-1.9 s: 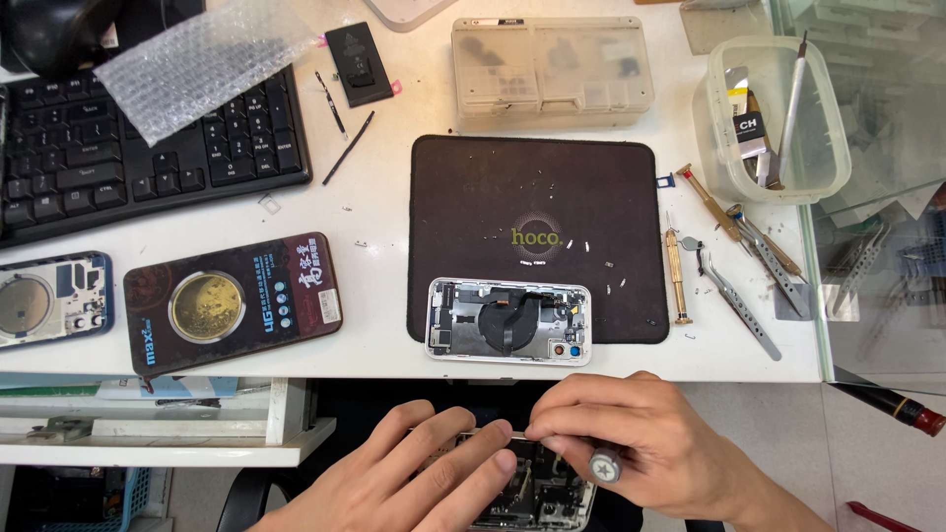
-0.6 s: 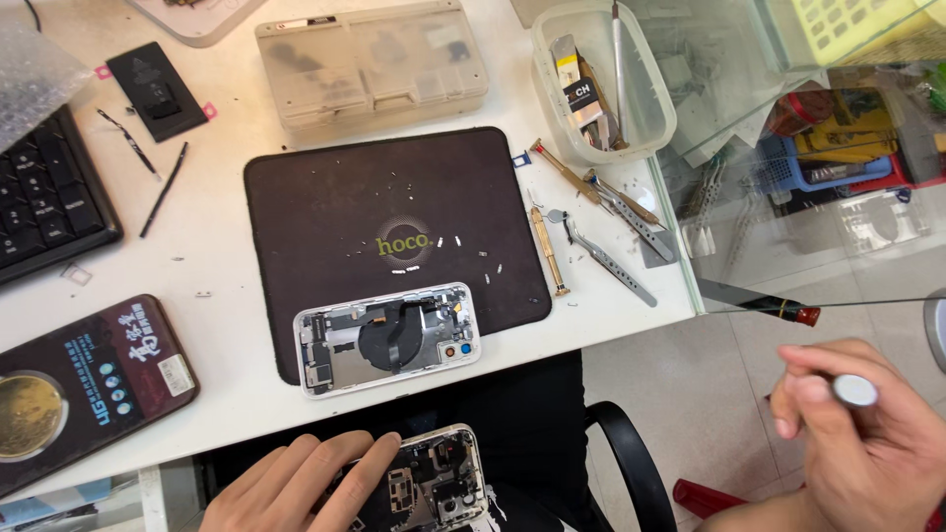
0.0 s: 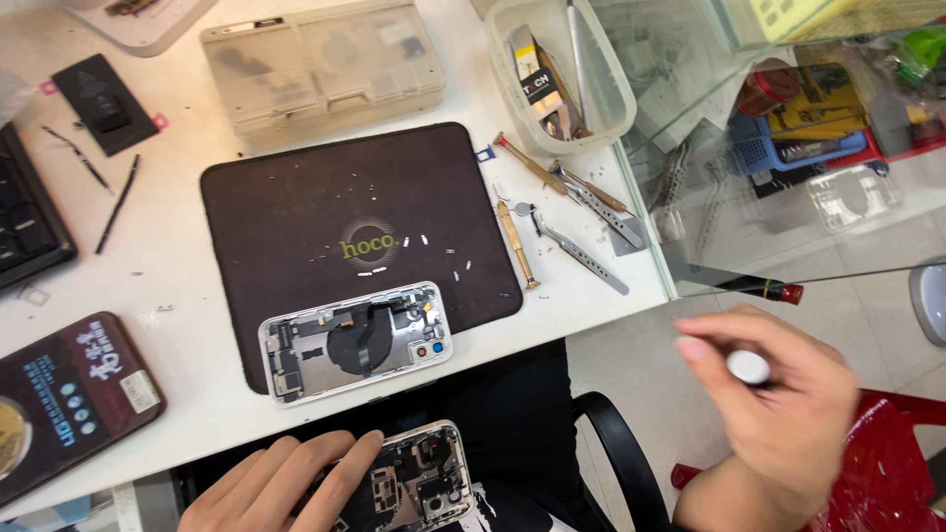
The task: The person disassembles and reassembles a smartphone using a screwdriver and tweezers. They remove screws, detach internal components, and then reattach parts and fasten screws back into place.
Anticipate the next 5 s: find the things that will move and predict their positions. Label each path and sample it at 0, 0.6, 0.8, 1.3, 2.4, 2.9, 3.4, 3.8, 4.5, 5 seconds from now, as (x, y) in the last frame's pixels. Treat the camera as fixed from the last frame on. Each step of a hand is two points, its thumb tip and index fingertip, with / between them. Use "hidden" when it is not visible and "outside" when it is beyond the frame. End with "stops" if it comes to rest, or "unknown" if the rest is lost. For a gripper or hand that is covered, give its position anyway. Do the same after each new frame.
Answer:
opened phone housing with exposed internals and worn edges: (387, 488) (385, 474) (388, 471) (390, 476) (423, 487) (429, 486) (421, 488) (432, 493) (413, 500) (415, 508)
silver precision screwdriver: (751, 369) (528, 310) (521, 321) (540, 439) (561, 421) (550, 421) (527, 448) (546, 434) (522, 524) (533, 511)
left hand: (351, 484)/(364, 432) (334, 482)/(353, 421) (335, 471)/(352, 423) (349, 471)/(360, 431) (393, 473)/(417, 446) (395, 468)/(419, 438) (387, 515)/(419, 454) (393, 518)/(422, 463) outside/(399, 447) outside/(407, 453)
right hand: (685, 339)/(691, 325) (522, 308)/(517, 286) (518, 312)/(520, 296) (493, 417)/(503, 403) (510, 424)/(502, 409) (507, 422)/(507, 411) (474, 451)/(465, 440) (489, 439)/(479, 424) (478, 486)/(475, 466) (477, 464)/(472, 448)

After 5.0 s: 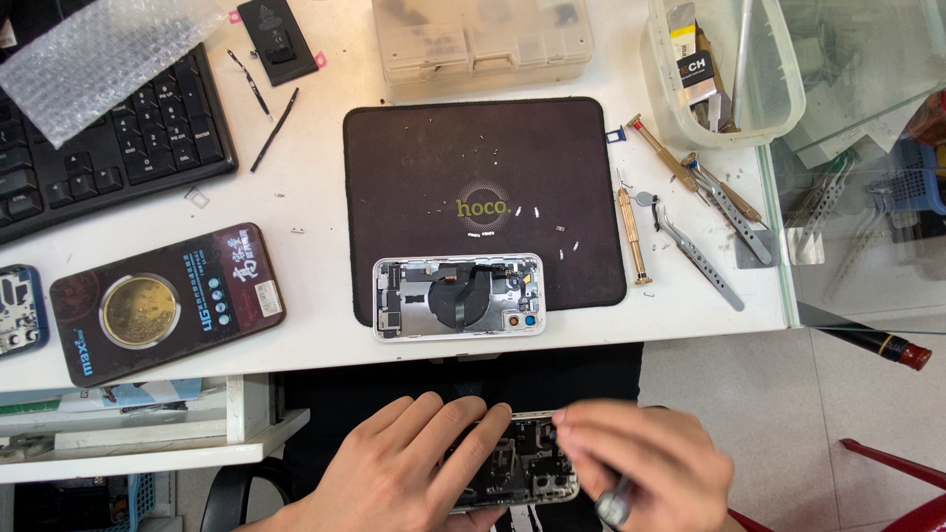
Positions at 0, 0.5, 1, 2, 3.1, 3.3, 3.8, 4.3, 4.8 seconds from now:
silver precision screwdriver: (618, 499) (596, 444) (591, 458) (597, 462) (605, 461) (603, 463) (614, 474) (599, 482) (601, 446)
left hand: (497, 514)/(494, 408) (476, 467)/(506, 421) (478, 472)/(506, 429) (477, 480)/(502, 433) (481, 508)/(511, 428) (477, 502)/(511, 428) (480, 507)/(516, 432) (484, 507)/(509, 419) (492, 529)/(494, 414)
right hand: (563, 437)/(563, 420) (546, 432)/(540, 415) (551, 449)/(539, 431) (549, 450)/(541, 435) (551, 448)/(542, 429) (551, 448)/(542, 427) (556, 451)/(546, 430) (554, 445)/(550, 428) (551, 436)/(537, 417)

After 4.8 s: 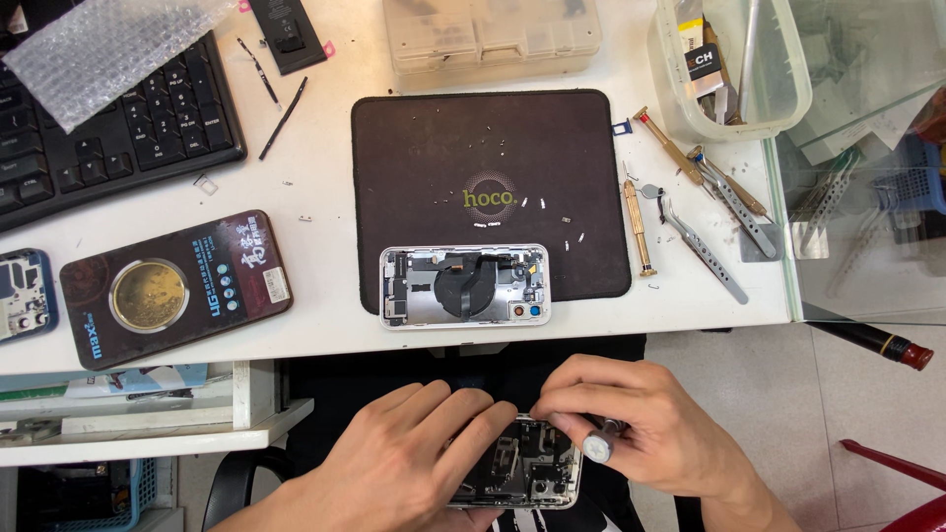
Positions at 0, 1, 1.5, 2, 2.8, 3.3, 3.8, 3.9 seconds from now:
opened phone housing with exposed internals and worn edges: (492, 463) (490, 423) (470, 420) stops
silver precision screwdriver: (605, 439) (627, 365) (644, 246) (612, 212) (639, 207) (633, 215) stops
left hand: (495, 520)/(498, 406) (472, 494)/(493, 362) (463, 475)/(462, 362) (464, 468)/(460, 352) (449, 470)/(451, 355) (402, 457)/(455, 352) (465, 479)/(459, 358) (464, 481)/(461, 356)
right hand: (555, 429)/(541, 410) (585, 363)/(567, 336) (626, 236)/(639, 213) (584, 214)/(591, 187) (630, 212)/(621, 193) (579, 248)/(569, 231) (572, 248)/(570, 238) (570, 248)/(571, 240)

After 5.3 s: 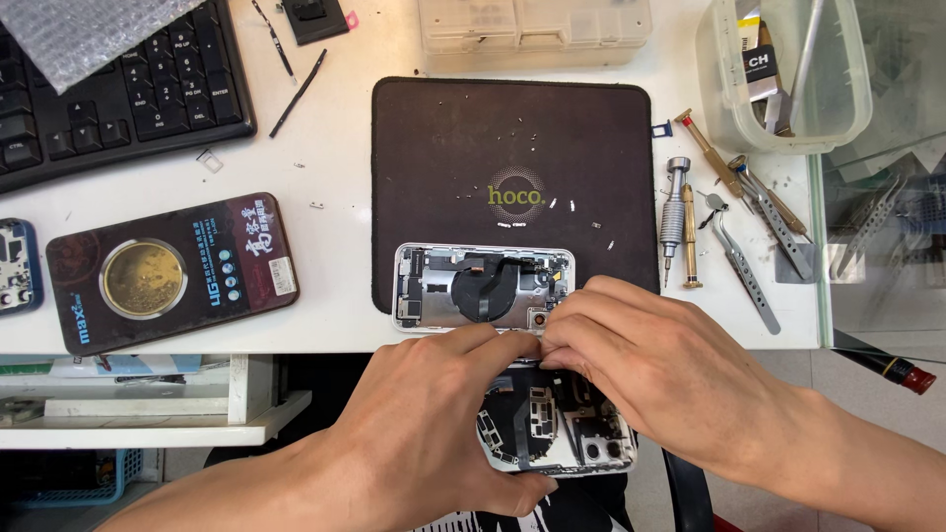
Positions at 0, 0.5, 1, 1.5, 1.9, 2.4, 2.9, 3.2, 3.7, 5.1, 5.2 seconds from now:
opened phone housing with exposed internals and worn edges: (535, 421) (542, 420) (546, 420) (549, 430) (550, 430) (550, 432) (554, 433) (552, 437) (544, 439) (545, 427) (548, 427)
left hand: (536, 494)/(522, 358) (543, 495)/(524, 359) (540, 495)/(514, 371) (545, 507)/(523, 372) (543, 511)/(520, 380) (552, 512)/(525, 376) (544, 511)/(522, 377) (547, 517)/(526, 368) (539, 522)/(528, 370) (553, 504)/(541, 354) (544, 510)/(528, 363)

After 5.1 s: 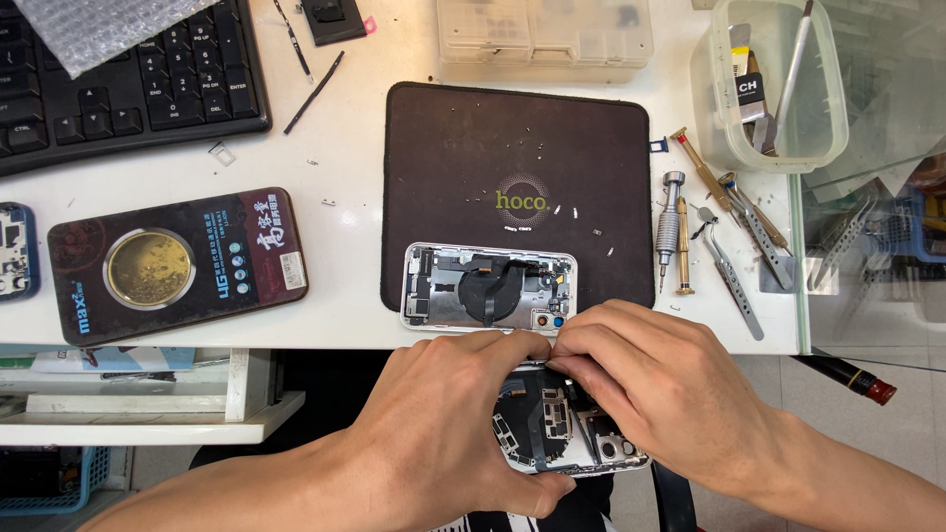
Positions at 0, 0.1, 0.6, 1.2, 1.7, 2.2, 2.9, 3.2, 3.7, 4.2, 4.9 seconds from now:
left hand: (557, 494)/(543, 353) (548, 502)/(529, 362) (556, 505)/(527, 364) (550, 504)/(530, 365) (540, 509)/(542, 372) (537, 511)/(529, 351) (525, 504)/(529, 364) (529, 496)/(525, 353) (541, 488)/(531, 338) (548, 492)/(531, 342) (548, 491)/(524, 341)
right hand: (564, 370)/(567, 353) (563, 369)/(566, 348) (553, 368)/(559, 349) (562, 379)/(564, 354) (570, 379)/(571, 360) (568, 383)/(573, 359) (569, 388)/(571, 365) (561, 374)/(564, 350) (556, 365)/(560, 340) (553, 364)/(558, 340) (547, 360)/(554, 339)

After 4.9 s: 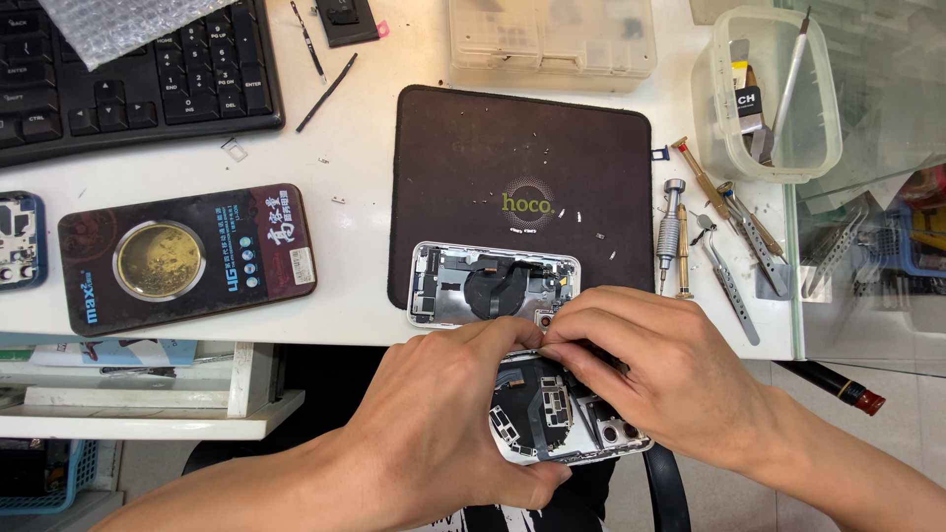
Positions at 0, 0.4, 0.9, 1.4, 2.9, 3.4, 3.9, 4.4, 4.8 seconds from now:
opened phone housing with exposed internals and worn edges: (550, 408) (546, 409) (545, 413) (543, 418) (556, 435) (557, 429) stops
left hand: (553, 482)/(528, 338) (548, 484)/(522, 338) (544, 491)/(522, 344) (531, 497)/(516, 350) (546, 516)/(514, 347) (543, 516)/(512, 344) (535, 517)/(508, 343) (537, 510)/(514, 346) (534, 505)/(518, 345)
right hand: (551, 356)/(557, 335) (558, 353)/(549, 328) (561, 367)/(557, 340) (561, 381)/(557, 352) (568, 366)/(560, 361) (572, 363)/(553, 351) (566, 365)/(545, 354) (578, 380)/(554, 362) (578, 377)/(560, 360)

